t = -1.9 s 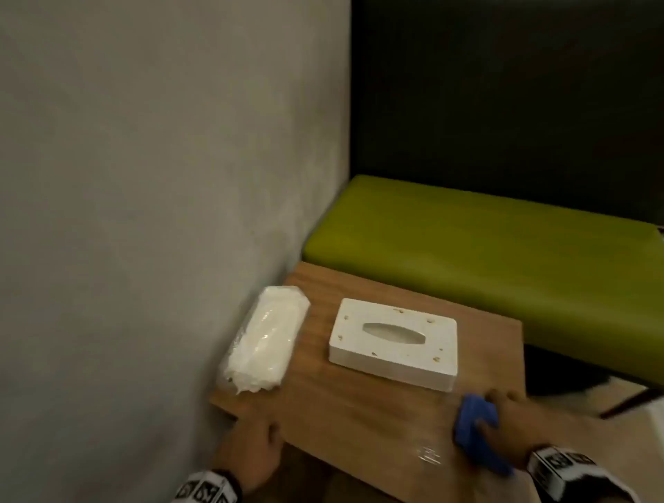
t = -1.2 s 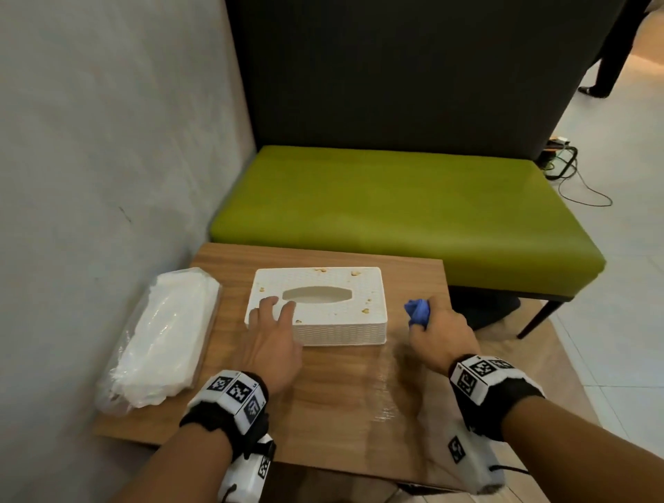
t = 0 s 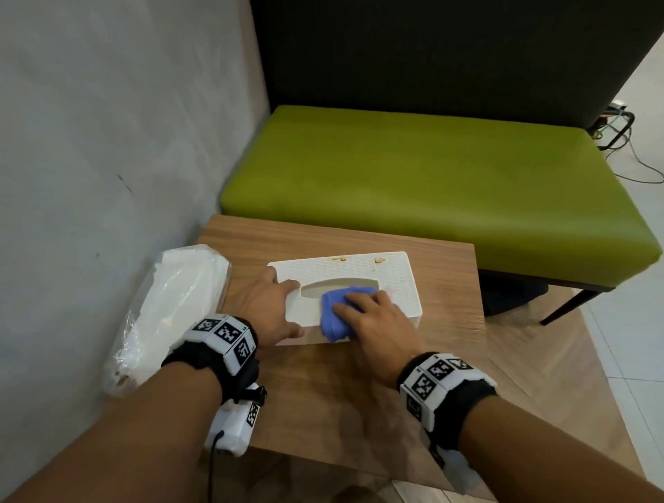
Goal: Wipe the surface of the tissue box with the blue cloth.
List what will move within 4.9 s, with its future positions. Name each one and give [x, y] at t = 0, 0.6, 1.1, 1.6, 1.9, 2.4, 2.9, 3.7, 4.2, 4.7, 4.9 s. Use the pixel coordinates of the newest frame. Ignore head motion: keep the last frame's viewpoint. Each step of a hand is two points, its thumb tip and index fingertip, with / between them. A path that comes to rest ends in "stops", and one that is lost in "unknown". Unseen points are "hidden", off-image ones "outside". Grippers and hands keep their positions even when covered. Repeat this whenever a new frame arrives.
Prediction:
blue cloth: [342, 310] [398, 267] [383, 254] [380, 250] [356, 255] [288, 280] [288, 272] [387, 255] [399, 280] [362, 264] [363, 290]
white plastic tissue box: [344, 295] [340, 293] [338, 293] [337, 291] [331, 295] [341, 288] [341, 288] [335, 294] [333, 303] [311, 322] [312, 324]
left hand: [308, 330]/[298, 280] [306, 327]/[297, 285] [309, 326]/[298, 282] [309, 324]/[285, 267] [299, 333]/[268, 281] [297, 327]/[290, 317] [282, 311]/[282, 305] [296, 308]/[285, 270] [294, 293]/[276, 280] [285, 334]/[314, 293] [293, 333]/[311, 295]
right hand: [350, 336]/[337, 308] [400, 291]/[400, 273] [378, 276]/[377, 244] [375, 272]/[369, 240] [355, 278]/[343, 247] [295, 311]/[273, 282] [295, 294]/[277, 277] [383, 279]/[377, 248] [393, 305]/[392, 267] [364, 293]/[353, 255] [364, 318]/[354, 279]

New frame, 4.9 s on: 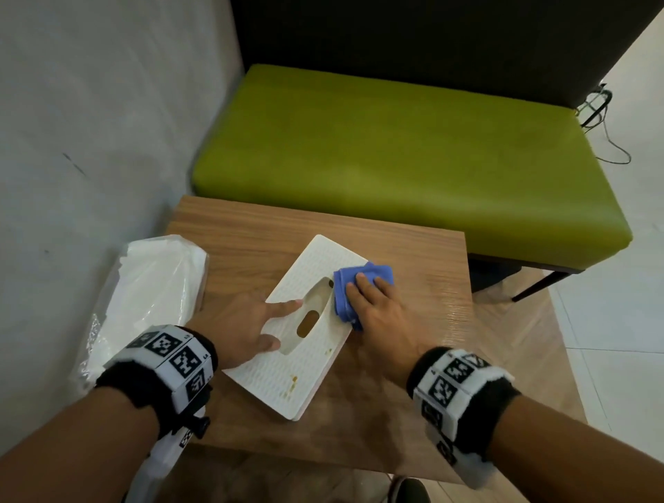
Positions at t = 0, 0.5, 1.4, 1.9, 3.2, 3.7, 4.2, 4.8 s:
blue cloth: [358, 288] [318, 365] [292, 380] [316, 370] [308, 301] [264, 325] [265, 265] [274, 232]
white plastic tissue box: [303, 324] [303, 318] [302, 317] [300, 319] [287, 301] [265, 300] [260, 291] [268, 286]
white tissue box base lid with holes: hidden hidden hidden hidden hidden hidden [281, 326] [279, 311]
left hand: [284, 336]/[302, 293] [285, 335]/[290, 288] [272, 339]/[280, 300] [274, 338]/[278, 299] [245, 378]/[269, 316] [269, 390]/[265, 324] [256, 350]/[250, 302] [274, 332]/[238, 285]
right hand: [359, 319]/[348, 276] [325, 405]/[309, 366] [291, 425]/[270, 380] [319, 440]/[307, 395] [322, 353]/[300, 299] [294, 363]/[257, 323] [279, 302]/[254, 265] [292, 266]/[263, 231]

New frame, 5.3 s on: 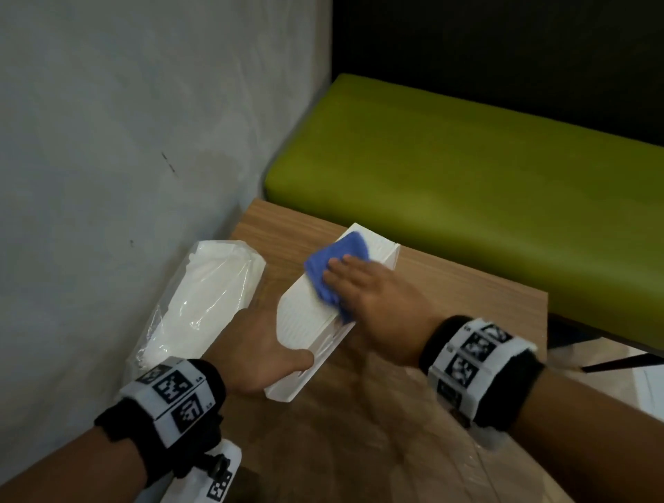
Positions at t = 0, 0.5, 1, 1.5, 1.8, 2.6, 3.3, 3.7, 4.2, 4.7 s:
blue cloth: [334, 264] [319, 282] [319, 287] [333, 259] [355, 278] [377, 275] [385, 268] [391, 248] [414, 213] [419, 228]
white plastic tissue box: [328, 309] [333, 305] [342, 302] [317, 299] [308, 314] [317, 302] [333, 275] [344, 251] [355, 236] [346, 255]
white tissue box base lid with holes: [330, 342] [323, 348] [321, 349] [319, 332] [315, 338] [325, 331] [344, 309] [347, 310] [366, 281] [363, 295]
left hand: [316, 350]/[294, 288] [316, 349]/[308, 300] [313, 350]/[300, 305] [295, 347]/[280, 291] [291, 353]/[278, 300] [270, 346]/[256, 285] [336, 313]/[319, 229] [361, 285]/[338, 228] [346, 265]/[337, 176] [334, 300]/[308, 228]
right hand: [347, 309]/[323, 264] [333, 329]/[308, 281] [332, 337]/[306, 286] [346, 306]/[324, 268] [357, 312]/[341, 249] [374, 293]/[361, 249] [387, 274]/[379, 224] [394, 254]/[387, 194] [418, 226]/[405, 168] [420, 239]/[407, 181]

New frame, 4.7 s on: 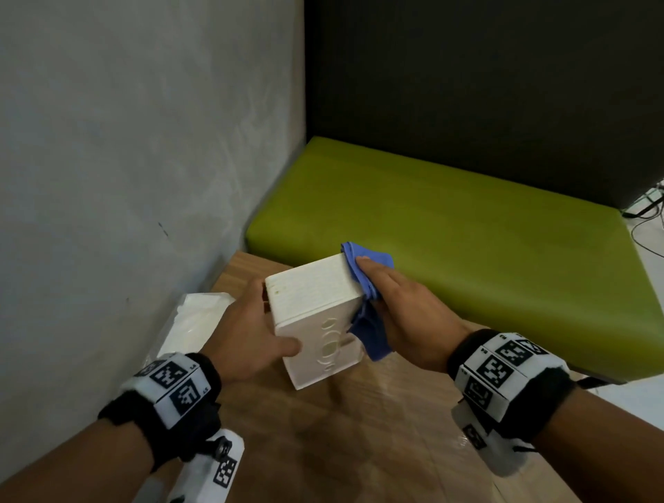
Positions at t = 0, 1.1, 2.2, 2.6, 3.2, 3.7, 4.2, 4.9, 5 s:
blue cloth: [367, 288] [355, 289] [339, 303] [376, 320] [358, 328] [325, 331] [325, 327] [341, 312] [352, 316]
white plastic tissue box: [313, 309] [313, 317] [302, 344] [320, 355] [315, 370] [334, 351] [342, 347] [307, 380] [297, 383]
white tissue box base lid with holes: [328, 342] [313, 367] [307, 374] [327, 382] [325, 394] [317, 385] [314, 381] [355, 372] [354, 377]
left hand: [304, 348]/[283, 287] [328, 334]/[314, 275] [294, 374]/[288, 327] [308, 387]/[306, 345] [289, 416]/[289, 344] [296, 394]/[292, 339] [302, 381]/[300, 335] [327, 335]/[322, 343] [316, 334]/[320, 352]
right hand: [368, 297]/[358, 253] [349, 316]/[340, 257] [345, 349]/[316, 309] [369, 372]/[361, 322] [354, 374]/[345, 335] [331, 363]/[316, 330] [331, 357]/[314, 320] [340, 339]/[329, 311] [352, 333]/[340, 309]

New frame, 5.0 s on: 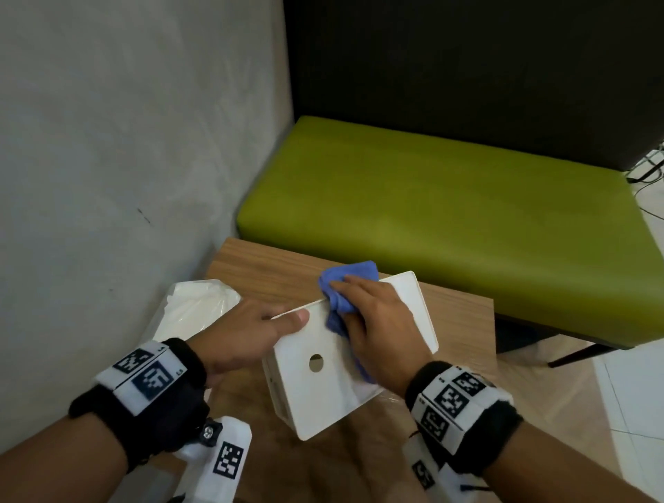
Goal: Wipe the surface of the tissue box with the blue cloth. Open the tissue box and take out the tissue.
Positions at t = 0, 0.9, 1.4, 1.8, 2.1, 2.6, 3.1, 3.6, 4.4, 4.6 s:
blue cloth: [345, 290] [329, 299] [413, 280] [364, 259] [403, 271] [390, 266] [424, 358] [438, 400] [432, 448] [432, 448]
white plastic tissue box: [290, 363] [305, 330] [306, 332] [319, 342] [315, 347] [302, 344] [320, 334] [386, 325] [342, 309] [324, 354]
white tissue box base lid with holes: [351, 353] [365, 294] [341, 301] [365, 317] [359, 325] [346, 323] [360, 303] [412, 362] [371, 339] [369, 335]
left hand: [308, 311]/[314, 330] [304, 254]/[310, 286] [285, 272]/[299, 297] [316, 271]/[322, 299] [315, 277]/[322, 306] [299, 274]/[308, 303] [300, 264]/[311, 290] [388, 327]/[351, 297] [335, 310]/[302, 289] [329, 318]/[308, 264]
right hand: [346, 308]/[333, 284] [319, 330]/[309, 292] [412, 284]/[406, 284] [367, 286]/[354, 276] [404, 280]/[397, 269] [390, 275]/[384, 262] [425, 360]/[417, 345] [422, 415]/[418, 397] [336, 328]/[372, 287] [335, 326]/[371, 283]

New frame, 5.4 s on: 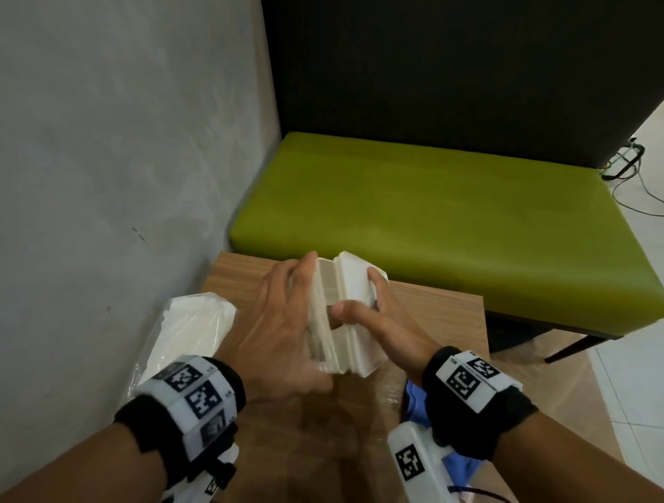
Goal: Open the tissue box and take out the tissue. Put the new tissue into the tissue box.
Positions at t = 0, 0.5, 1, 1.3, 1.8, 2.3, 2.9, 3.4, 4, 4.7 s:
white plastic tissue box: [326, 316] [319, 313] [327, 330] [326, 335] [321, 348] [316, 363] [304, 360] stops
white tissue box base lid with holes: [360, 311] [372, 316] [422, 322] [427, 336] [403, 353] [396, 364] [390, 353] stops
plastic-wrapped tissue pack: [185, 337] [185, 337] [185, 337] [185, 337] [185, 337] [185, 337] [185, 337] [190, 366] [199, 352] [263, 317]
left hand: [335, 382]/[313, 255] [322, 380]/[312, 298] [334, 402]/[284, 352] [348, 420]/[280, 362] [299, 429]/[296, 415] [276, 444]/[284, 441] [209, 364]/[213, 373] [146, 381]/[143, 367] [159, 343]/[167, 353] [245, 381]/[210, 259]
right hand: [326, 309]/[361, 260] [346, 317]/[374, 267] [415, 345]/[416, 312] [415, 394]/[430, 379] [406, 422]/[451, 403] [401, 437]/[440, 417] [283, 357]/[281, 355] [197, 368]/[181, 353] [166, 424]/[178, 347] [281, 290]/[257, 296]

